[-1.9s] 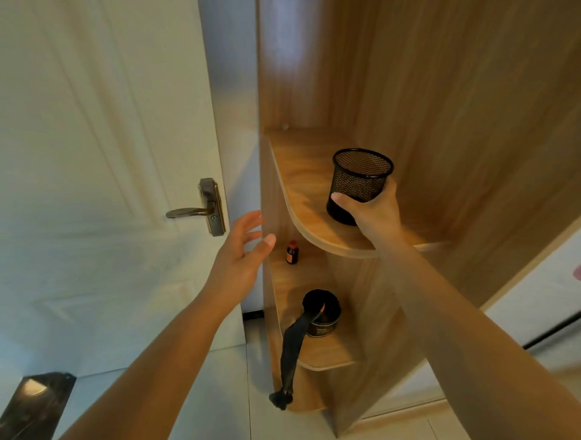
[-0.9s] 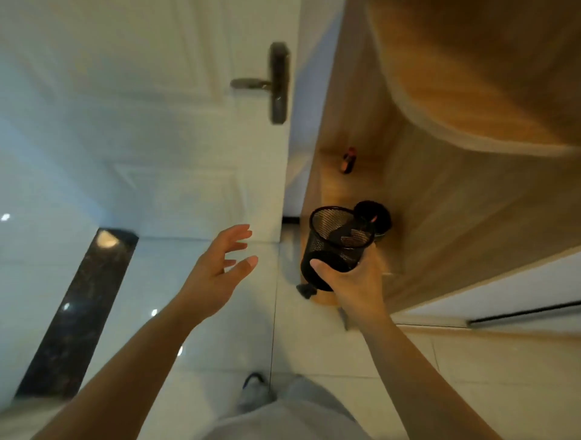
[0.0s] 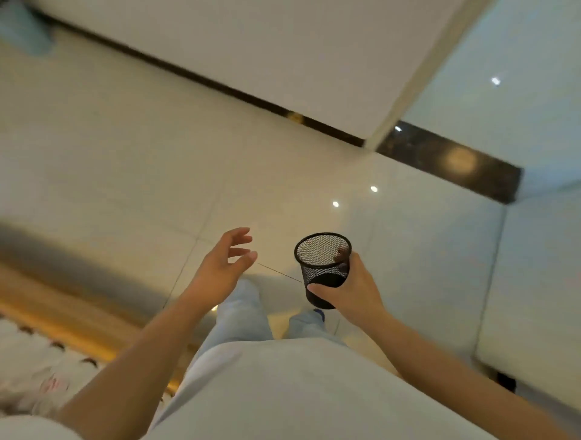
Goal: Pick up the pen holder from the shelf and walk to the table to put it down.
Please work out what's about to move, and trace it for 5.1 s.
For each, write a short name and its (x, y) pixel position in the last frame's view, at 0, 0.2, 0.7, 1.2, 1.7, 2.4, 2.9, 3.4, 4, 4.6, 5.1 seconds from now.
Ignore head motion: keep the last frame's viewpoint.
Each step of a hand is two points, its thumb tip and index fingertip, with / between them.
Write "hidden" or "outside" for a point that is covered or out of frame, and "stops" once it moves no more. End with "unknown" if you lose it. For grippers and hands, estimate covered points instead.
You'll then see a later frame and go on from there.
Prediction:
black mesh pen holder: (323, 269) (226, 239) (39, 139) outside outside outside outside outside outside outside outside
left hand: (255, 249)/(251, 225) (139, 253)/(132, 235) outside outside outside outside outside outside outside outside outside
right hand: (309, 286)/(333, 254) (214, 254)/(235, 225) (34, 156)/(53, 132) outside outside outside outside outside outside outside outside

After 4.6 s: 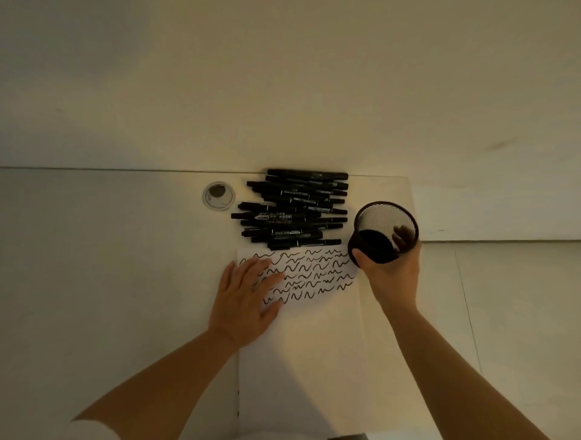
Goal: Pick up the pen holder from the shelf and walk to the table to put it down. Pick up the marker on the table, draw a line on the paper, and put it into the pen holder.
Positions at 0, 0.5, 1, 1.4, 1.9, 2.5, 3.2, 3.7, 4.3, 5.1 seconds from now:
black mesh pen holder: (383, 235) (381, 214) (379, 221) (374, 238) stops
black marker: (280, 217) (280, 217) (280, 217) (280, 217) (280, 217) (277, 201) (287, 252) (313, 311) (317, 286) (290, 300)
left hand: (279, 300)/(278, 275) (277, 298)/(277, 273) (278, 295)/(279, 270) (276, 287)/(282, 265) (262, 264)/(264, 253) (246, 208)/(241, 198) (258, 285)/(264, 294) (284, 347)/(269, 326) (233, 301)/(240, 317) (245, 291)/(253, 305)
right hand: (352, 251)/(396, 227) (353, 224)/(396, 213) (355, 226)/(395, 213) (358, 248)/(384, 231) (344, 264)/(351, 247) (319, 261)/(324, 245) (299, 281)/(303, 269) (295, 313)/(288, 334) (285, 298)/(288, 309) (268, 311)/(271, 319)

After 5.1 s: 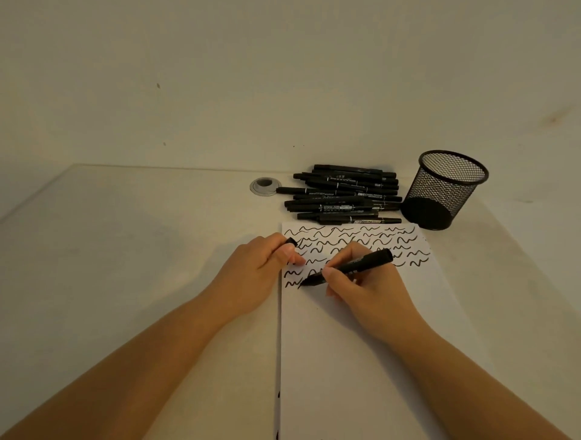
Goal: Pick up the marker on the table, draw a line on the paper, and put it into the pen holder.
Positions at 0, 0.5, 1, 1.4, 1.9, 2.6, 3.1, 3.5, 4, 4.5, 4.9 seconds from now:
black marker: (347, 269) (381, 252) (361, 259) (353, 259) (356, 261) (336, 231) (422, 160) (446, 176) (446, 176) (439, 175) (439, 175)
black marker: (340, 206) (340, 206) (340, 206) (340, 206) (340, 206) (340, 206) (340, 206) (337, 208) (325, 205) (315, 189) (366, 222)
left hand: (291, 241)/(301, 260) (296, 246)/(306, 256) (311, 269)/(316, 264) (315, 266)/(315, 270) (313, 272)/(310, 295) (304, 244)/(304, 271) (317, 192)/(317, 183) (295, 205)/(294, 195) (301, 207)/(298, 203) (286, 194)/(292, 198) (316, 239)/(327, 253)
right hand: (320, 268)/(325, 272) (353, 245)/(358, 245) (357, 247)/(354, 256) (350, 247)/(349, 259) (349, 251)/(356, 266) (348, 241)/(352, 261) (409, 164)/(409, 149) (450, 165)/(453, 156) (443, 167)/(457, 156) (419, 180)/(410, 173) (338, 218)/(324, 237)

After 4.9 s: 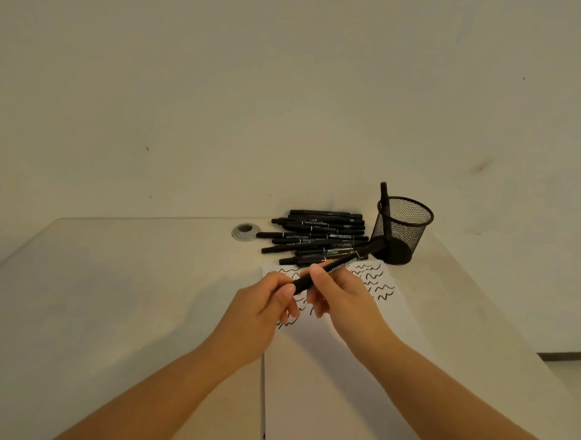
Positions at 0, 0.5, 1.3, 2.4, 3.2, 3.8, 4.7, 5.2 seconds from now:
black marker: (334, 266) (363, 254) (343, 298) (339, 295) (327, 298) (315, 264) (406, 197) (395, 213)
left hand: (292, 284)/(302, 296) (303, 290)/(296, 323) (271, 288)/(280, 300) (290, 308)/(292, 314) (290, 306)/(297, 320) (295, 268)/(290, 289) (270, 246)/(268, 242) (274, 251)/(273, 246)
right hand: (309, 264)/(299, 281) (345, 250)/(334, 267) (313, 299)/(316, 306) (327, 285)/(323, 293) (307, 304)/(311, 301) (313, 295)/(305, 266) (402, 186)/(404, 183) (389, 209)/(400, 188)

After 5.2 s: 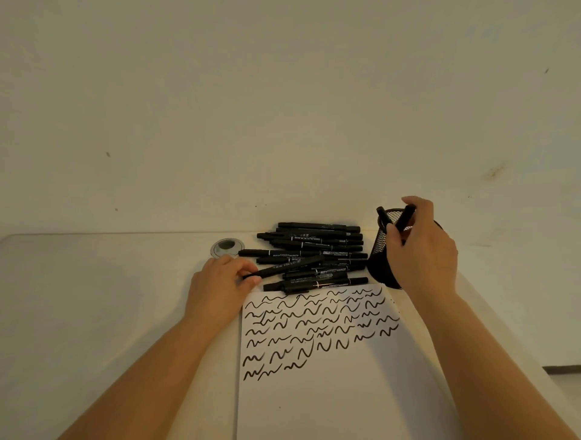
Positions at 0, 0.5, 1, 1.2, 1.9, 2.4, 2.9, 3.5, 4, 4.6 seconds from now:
black marker: (399, 229) (400, 237) (400, 245) stops
thick black marker: (283, 268) (271, 229) (331, 259) (331, 265) (335, 254) (338, 292) (418, 280) (365, 328) (365, 331) (357, 332)
left hand: (259, 271)/(258, 265) (243, 254)/(246, 250) (287, 272)/(290, 270) (296, 272)/(292, 272) (303, 280)/(296, 293) (289, 318)/(277, 343) (238, 349)/(233, 396) (268, 340)/(280, 336) (272, 354)/(280, 347) (273, 355)/(281, 344)
right hand: (392, 223)/(404, 199) (386, 213)/(392, 194) (296, 248)/(292, 264) (300, 245)/(289, 274) (308, 230)/(307, 265) (306, 271)/(311, 305) (382, 256)/(389, 289) (332, 321)/(337, 333) (333, 326)/(340, 340) (345, 320)/(334, 332)

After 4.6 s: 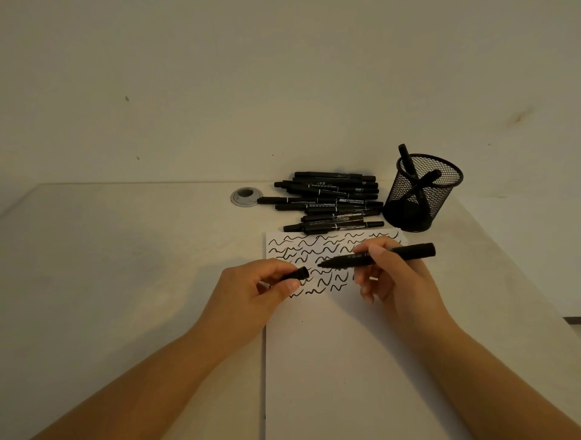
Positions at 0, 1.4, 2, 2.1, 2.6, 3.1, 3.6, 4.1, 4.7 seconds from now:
thick black marker: (377, 257) (353, 266) (335, 255) (345, 243) (455, 145) (434, 171) (424, 175) (420, 182) (420, 182)
black marker with white label: (323, 186) (323, 186) (323, 186) (323, 186) (323, 186) (329, 186) (324, 184) (314, 186) (290, 189)
left hand: (298, 281)/(306, 271) (308, 286)/(314, 302) (336, 245)/(336, 251) (349, 235)/(344, 241) (294, 173)/(295, 169) (294, 181)/(293, 179) (301, 186)/(293, 181) (279, 177)/(279, 169) (264, 193)/(271, 189)
right hand: (366, 246)/(356, 256) (348, 261)/(330, 268) (339, 255)/(336, 248) (351, 239)/(345, 236) (466, 121)/(468, 111) (437, 158)/(443, 141) (426, 160)/(427, 141) (435, 163)/(442, 133) (355, 240)/(347, 243)

